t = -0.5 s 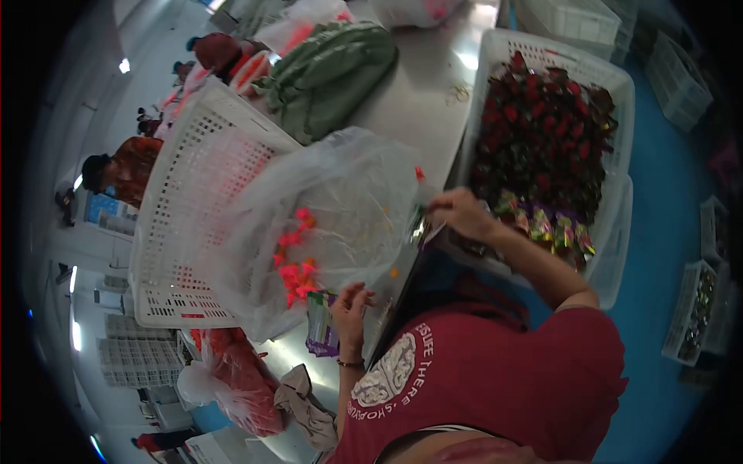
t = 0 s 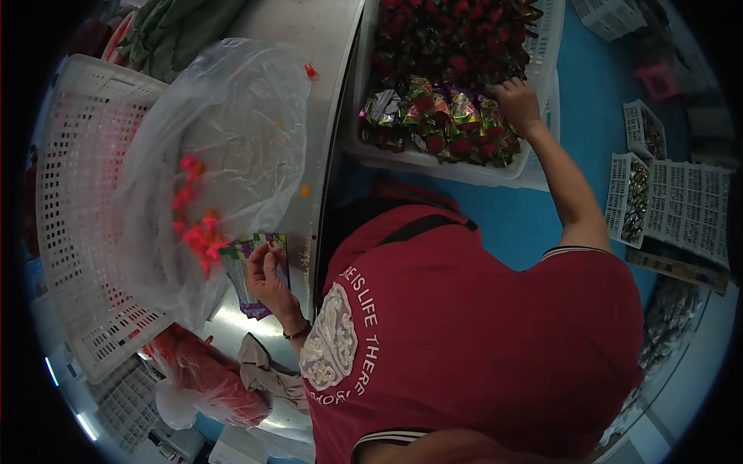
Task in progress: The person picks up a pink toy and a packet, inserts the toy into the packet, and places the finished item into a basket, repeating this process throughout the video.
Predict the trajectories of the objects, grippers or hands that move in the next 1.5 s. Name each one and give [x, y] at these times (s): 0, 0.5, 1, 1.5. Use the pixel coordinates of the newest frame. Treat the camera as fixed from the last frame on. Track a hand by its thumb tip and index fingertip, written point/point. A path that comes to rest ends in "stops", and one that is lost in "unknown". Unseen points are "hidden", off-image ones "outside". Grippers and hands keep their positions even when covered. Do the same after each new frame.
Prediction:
green and purple packet: [246, 260] [242, 262] [230, 272] [229, 272]
left hand: [266, 254]/[266, 246] [254, 280]/[251, 272] [260, 272]/[248, 271] [257, 266]/[245, 264]
right hand: [501, 94]/[500, 91] [517, 112]/[511, 101] [244, 189]/[236, 189] [220, 222]/[210, 221]

